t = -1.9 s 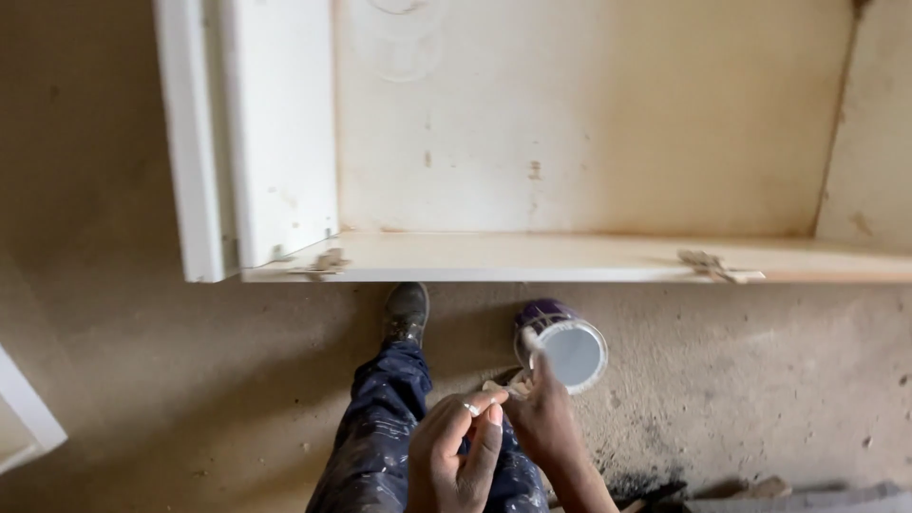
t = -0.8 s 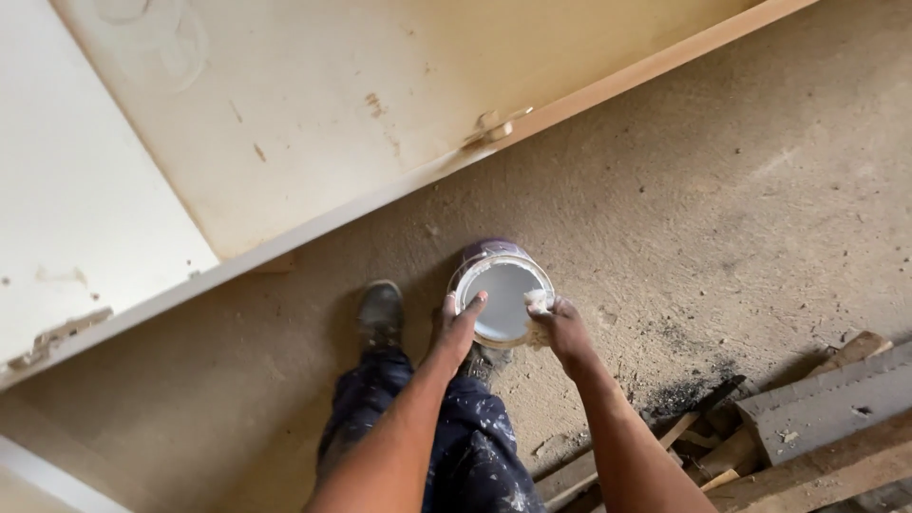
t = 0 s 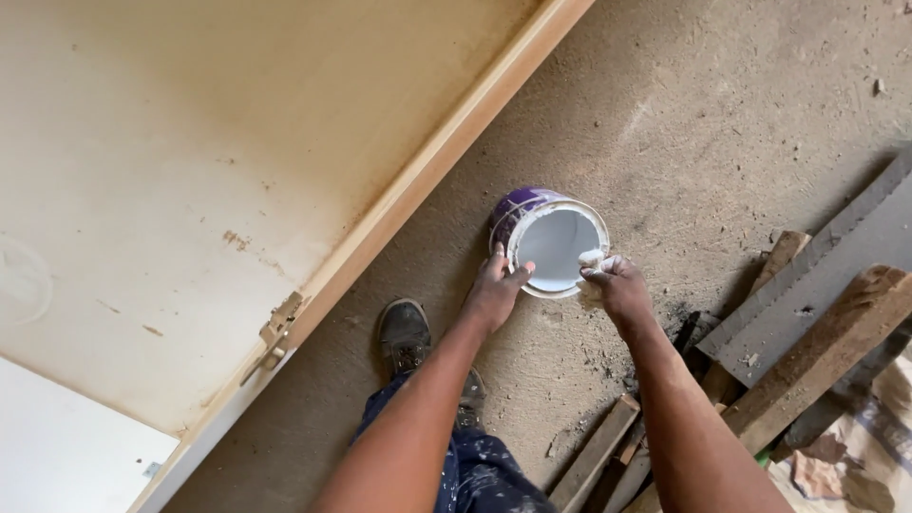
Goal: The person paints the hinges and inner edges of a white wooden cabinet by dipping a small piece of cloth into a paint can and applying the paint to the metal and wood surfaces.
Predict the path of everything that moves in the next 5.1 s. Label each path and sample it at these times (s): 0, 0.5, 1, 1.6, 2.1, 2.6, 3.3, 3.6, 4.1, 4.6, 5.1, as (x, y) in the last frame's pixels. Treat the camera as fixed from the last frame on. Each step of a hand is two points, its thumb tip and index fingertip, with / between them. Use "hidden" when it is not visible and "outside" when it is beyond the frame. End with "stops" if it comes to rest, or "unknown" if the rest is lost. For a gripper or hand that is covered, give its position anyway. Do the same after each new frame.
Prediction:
small paint-soaked cloth: (591, 266) (560, 263) (550, 238) (554, 225) (550, 265) (541, 273) (556, 283) (538, 285) (548, 289) (547, 238) (548, 239)
left hand: (538, 269)/(502, 250) (507, 345)/(503, 333) (523, 359)/(527, 346) (517, 346)/(528, 335) (497, 347)/(509, 337) (499, 347)/(512, 335) (506, 343)/(520, 332) (511, 342)/(523, 332) (517, 340)/(529, 331) stops
right hand: (584, 272)/(594, 273) (562, 259)/(561, 254) (540, 246)/(552, 235) (545, 229)/(551, 233) (563, 266)/(550, 264) (538, 274)/(541, 269) (563, 283)/(557, 278) (539, 286)/(542, 282) (553, 278)/(547, 285) (541, 252)/(543, 233) (541, 246)/(542, 230)

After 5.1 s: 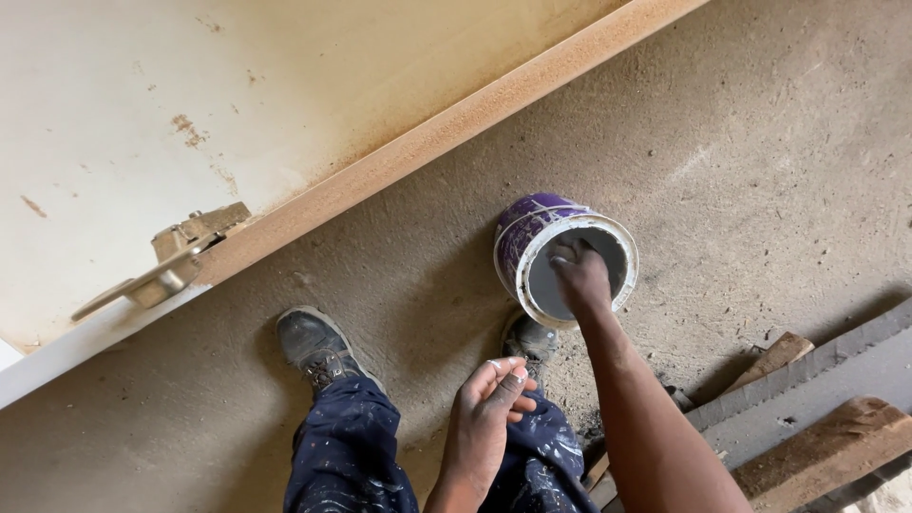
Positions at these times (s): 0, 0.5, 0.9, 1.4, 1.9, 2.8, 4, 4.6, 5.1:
small paint-soaked cloth: (563, 254) (569, 285) (544, 306) (554, 294) (467, 370) (290, 190) (223, 376) (353, 243) (286, 109)
left hand: (518, 367)/(529, 359) (511, 369)/(524, 360) (509, 371)/(521, 360) (495, 368)/(510, 357) (389, 427)/(413, 410) outside outside (5, 329)/(41, 313) outside
right hand: (554, 259)/(559, 241) (591, 284)/(576, 273) (559, 288)/(541, 301) (559, 284)/(553, 295) (464, 380)/(451, 341) (292, 196)/(314, 269) (216, 362)/(226, 392) (337, 257)/(342, 246) (303, 146)/(322, 139)

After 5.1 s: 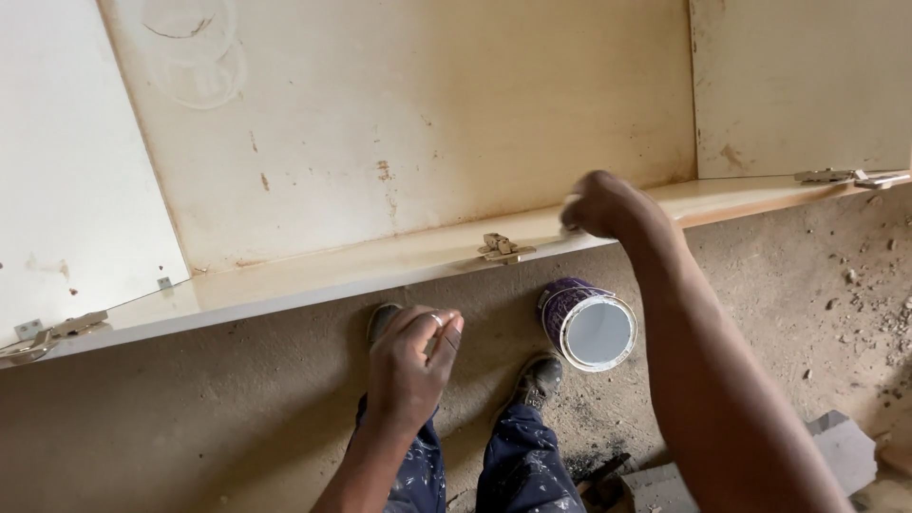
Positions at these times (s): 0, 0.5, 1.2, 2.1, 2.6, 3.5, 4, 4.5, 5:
small paint-soaked cloth: (571, 217) (564, 266) (511, 278) (474, 284) (466, 281) (486, 267) (467, 278) (501, 277) (548, 258)
left hand: (457, 323)/(454, 320) (420, 345)/(422, 337) (429, 385)/(431, 378) (397, 389)/(403, 382) (406, 389)/(412, 384) (404, 396)/(411, 394) (358, 398)/(369, 383) (373, 380)/(381, 367) (442, 377)/(446, 372)
right hand: (570, 229)/(581, 230) (548, 276)/(555, 261) (493, 268)/(500, 279) (463, 273)/(468, 276) (473, 290)/(467, 269) (491, 288)/(487, 261) (455, 280)/(454, 278) (500, 297)/(497, 266) (544, 283)/(540, 265)

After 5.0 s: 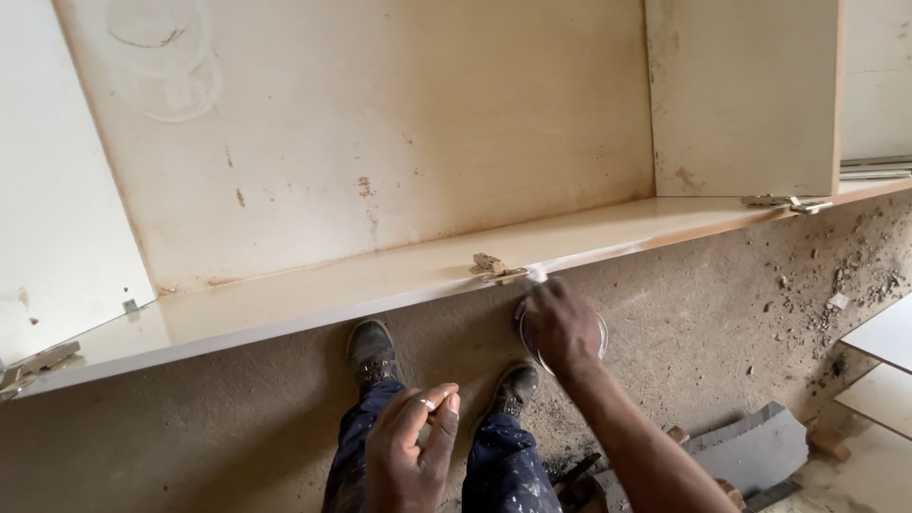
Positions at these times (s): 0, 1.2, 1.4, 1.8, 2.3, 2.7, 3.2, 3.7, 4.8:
purple paint can: (564, 332) (564, 332) (564, 332) (564, 332) (564, 332) (564, 332) (584, 332) (611, 322) (583, 333)
small paint-soaked cloth: (534, 278) (625, 249) (545, 269) (568, 272) (497, 308) (622, 344) (637, 347) (640, 342) (613, 318)
left hand: (453, 401)/(454, 395) (530, 370)/(526, 361) (567, 369)/(562, 362) (596, 366)/(588, 358) (684, 400)/(675, 390) (611, 341)/(594, 340) (610, 333)/(566, 327) (655, 330)/(620, 311) (616, 343)/(600, 339)
right hand: (531, 302)/(526, 284) (628, 249)/(622, 248) (561, 267)/(555, 271) (587, 270)/(577, 276) (519, 314)/(503, 310) (613, 343)/(628, 341) (632, 336)/(629, 341) (635, 340)/(638, 342) (608, 317)/(605, 324)

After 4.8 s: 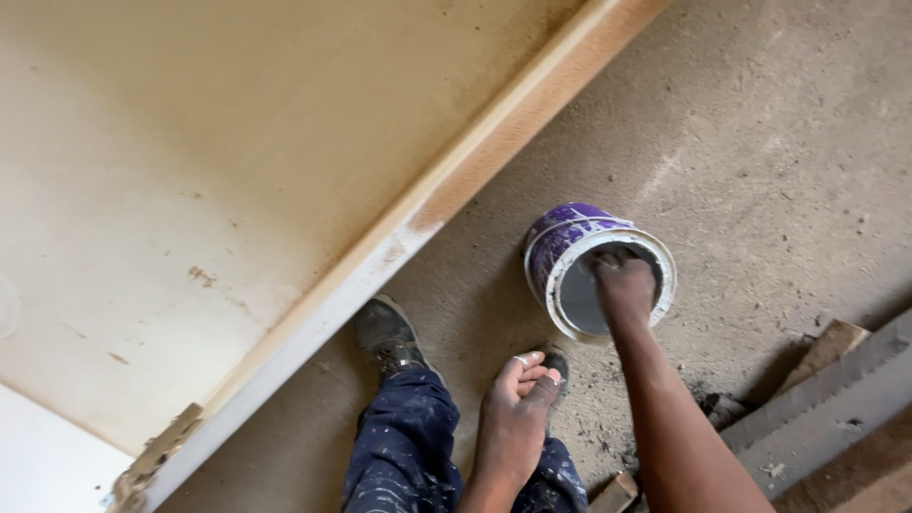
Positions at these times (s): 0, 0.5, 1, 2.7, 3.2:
small paint-soaked cloth: (607, 258) (597, 304) (575, 310) (433, 221) (489, 176)
left hand: (555, 372)/(546, 356) (547, 373)/(543, 356) (540, 372)/(538, 355) outside outside
right hand: (594, 265)/(600, 272) (618, 317)/(601, 304) (591, 290)/(575, 297) (431, 202)/(494, 222) (497, 174)/(508, 220)

